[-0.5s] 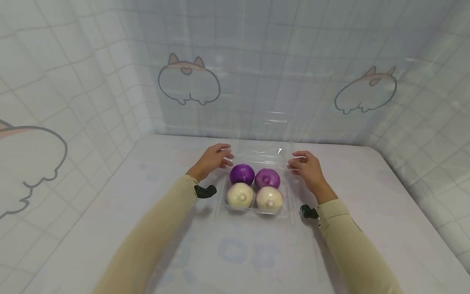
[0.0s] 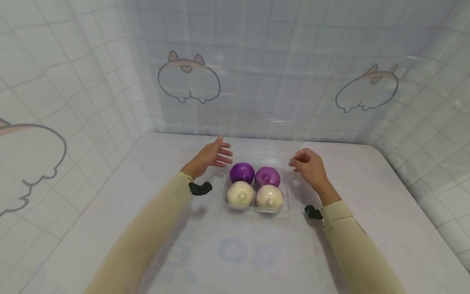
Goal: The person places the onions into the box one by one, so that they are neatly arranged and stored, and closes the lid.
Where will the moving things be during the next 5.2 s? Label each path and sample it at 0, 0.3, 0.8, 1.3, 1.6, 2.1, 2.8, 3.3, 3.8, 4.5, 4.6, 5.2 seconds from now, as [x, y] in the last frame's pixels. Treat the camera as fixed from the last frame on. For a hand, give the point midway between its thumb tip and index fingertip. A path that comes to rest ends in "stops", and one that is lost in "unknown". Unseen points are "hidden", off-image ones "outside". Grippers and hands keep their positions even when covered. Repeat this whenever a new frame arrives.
left hand: [220, 142] [220, 146] [219, 156] [216, 160] [216, 160] [222, 154] [220, 165] [217, 179] [217, 187] [219, 196] [219, 198] [218, 200]
right hand: [287, 160] [288, 163] [287, 166] [288, 167] [289, 167] [292, 164] [296, 177] [296, 194] [294, 205] [291, 212] stops

